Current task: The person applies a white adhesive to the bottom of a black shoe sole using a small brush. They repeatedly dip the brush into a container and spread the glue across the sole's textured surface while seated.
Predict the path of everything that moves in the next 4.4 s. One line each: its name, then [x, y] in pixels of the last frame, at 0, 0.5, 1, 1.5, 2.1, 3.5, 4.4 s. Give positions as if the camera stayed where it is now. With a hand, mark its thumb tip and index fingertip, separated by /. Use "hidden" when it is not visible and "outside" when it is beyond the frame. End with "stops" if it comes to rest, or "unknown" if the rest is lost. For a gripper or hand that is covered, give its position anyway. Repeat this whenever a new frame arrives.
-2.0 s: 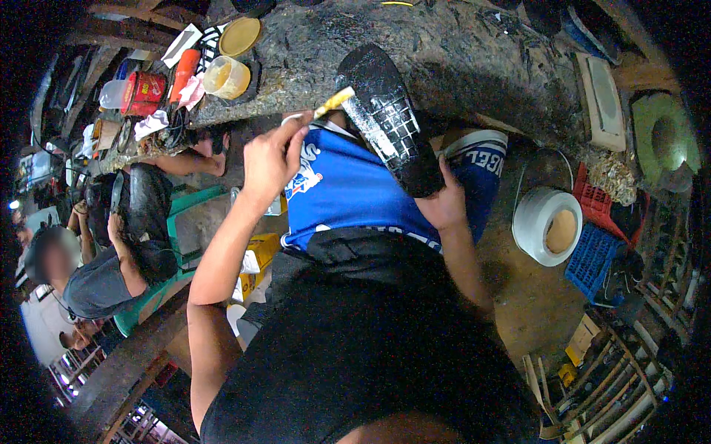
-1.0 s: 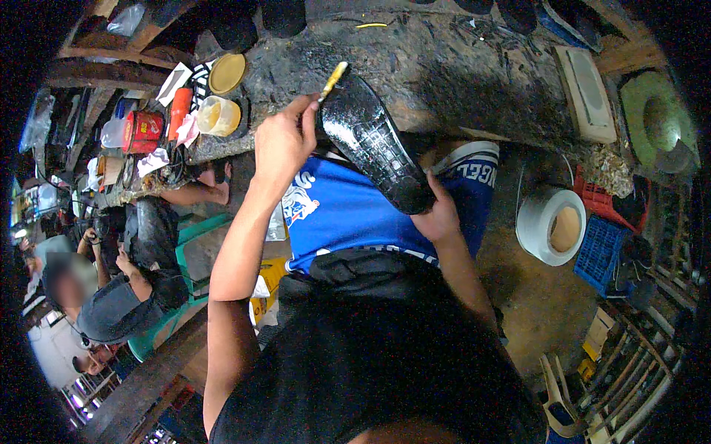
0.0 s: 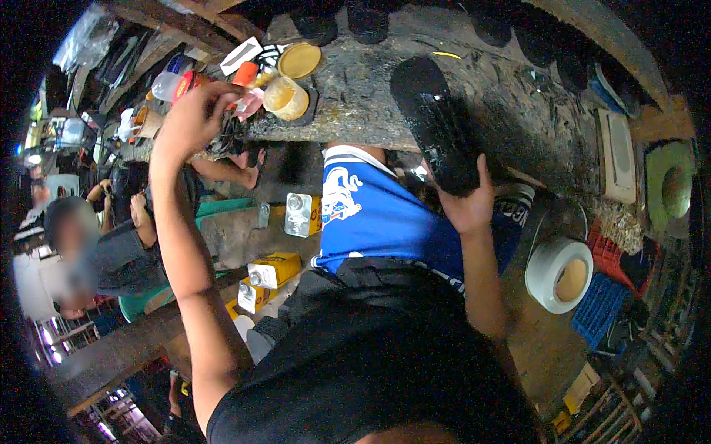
small yellow glue brush: [247, 91] [290, 142] [398, 149] [425, 164] [418, 150] [385, 187] [406, 162]
left hand: [228, 98]/[232, 90] [271, 163]/[280, 147] [380, 165]/[376, 161] [400, 180]/[413, 169] [397, 160]/[407, 150] [369, 200]/[378, 186] [384, 174]/[395, 162]
right hand: [482, 155]/[452, 140] [465, 159]/[444, 139] [465, 159]/[441, 143] [481, 160]/[439, 144] [487, 159]/[437, 143] [460, 172]/[435, 154] [464, 166]/[440, 151]

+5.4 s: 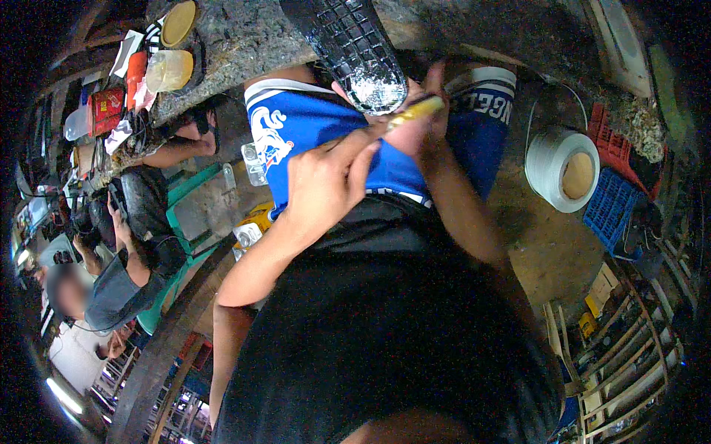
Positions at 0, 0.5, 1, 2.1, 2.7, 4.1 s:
black shoe sole: [348, 39] [344, 40] [344, 41] [369, 31] [366, 37] [333, 57]
small yellow glue brush: [394, 121] [343, 136] [331, 53] [148, 93] [116, 113] [373, 116]
left hand: [370, 148]/[376, 133] [312, 155]/[326, 140] [311, 80]/[322, 62] [135, 109]/[138, 95] [113, 147]/[112, 128] [348, 139]/[363, 120]
right hand: [438, 60]/[364, 57] [442, 58]/[357, 51] [442, 58]/[365, 51] [451, 60]/[411, 43] [440, 64]/[396, 46] [444, 70]/[380, 67]

